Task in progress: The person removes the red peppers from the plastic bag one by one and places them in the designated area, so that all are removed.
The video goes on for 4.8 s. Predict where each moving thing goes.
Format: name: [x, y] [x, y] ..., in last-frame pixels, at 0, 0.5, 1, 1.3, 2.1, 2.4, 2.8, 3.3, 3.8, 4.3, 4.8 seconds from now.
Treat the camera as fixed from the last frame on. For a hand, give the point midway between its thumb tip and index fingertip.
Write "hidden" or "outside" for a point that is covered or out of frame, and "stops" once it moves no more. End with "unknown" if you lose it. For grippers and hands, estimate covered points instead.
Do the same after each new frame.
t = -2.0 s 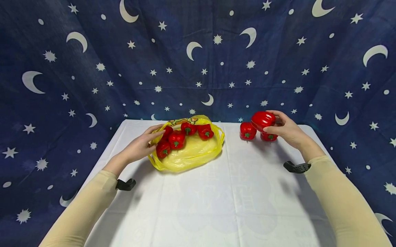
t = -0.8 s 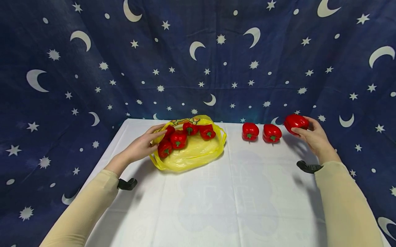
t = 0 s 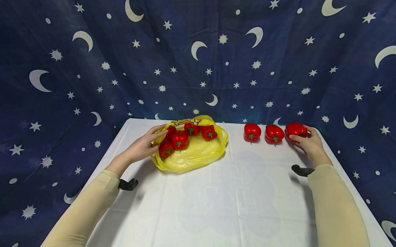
right hand: [301, 129] [303, 132] [303, 132] [306, 132] [312, 124] [298, 120] [272, 120] [245, 127] [226, 135] [208, 142] [196, 143]

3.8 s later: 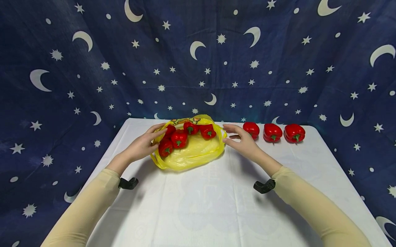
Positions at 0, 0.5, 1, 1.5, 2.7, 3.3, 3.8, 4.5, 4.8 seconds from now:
right hand: [224, 133] [207, 140] [195, 142] [190, 141] [183, 133] [183, 132] [185, 136] [185, 140] [184, 142]

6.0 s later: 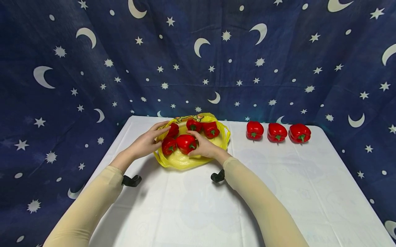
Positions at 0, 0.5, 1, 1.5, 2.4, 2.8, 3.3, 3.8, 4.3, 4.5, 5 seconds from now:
red bell pepper: [186, 143] [187, 144] [188, 143] [194, 143] [226, 138] [254, 134] [302, 125] [325, 129] [324, 134] stops
right hand: [188, 143] [187, 143] [188, 143] [195, 144] [231, 138] [259, 134] [307, 125] [331, 129] [330, 135] stops

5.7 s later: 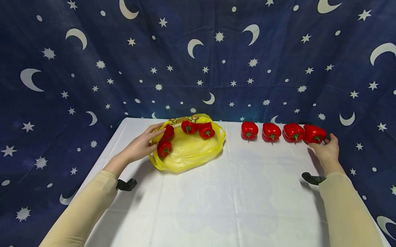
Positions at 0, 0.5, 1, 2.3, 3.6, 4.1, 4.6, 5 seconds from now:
right hand: [327, 140] [322, 135] [291, 125] [202, 136] [168, 144] [165, 144] [164, 145] [162, 146]

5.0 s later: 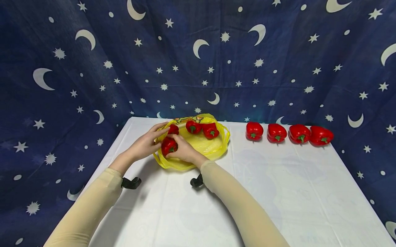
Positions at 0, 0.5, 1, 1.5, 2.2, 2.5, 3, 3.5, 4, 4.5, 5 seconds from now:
red bell pepper: [169, 146] [170, 146] [175, 145] [178, 145] [183, 145] [189, 146] [208, 144] [237, 143] [251, 148] [255, 151] [256, 150]
right hand: [167, 145] [167, 145] [173, 146] [178, 146] [181, 146] [188, 146] [208, 145] [237, 143] [251, 148] [256, 151] [257, 150]

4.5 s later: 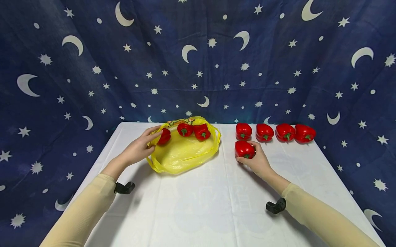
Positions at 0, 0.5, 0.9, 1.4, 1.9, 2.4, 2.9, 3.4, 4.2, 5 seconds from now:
left hand: [160, 140] [160, 140] [160, 140] [160, 139] [160, 138] [159, 134] [159, 128] [158, 126] [159, 127] [158, 130]
right hand: [246, 150] [247, 150] [247, 150] [249, 150] [254, 141] [238, 137] [212, 140] [200, 135] [167, 134] [161, 135]

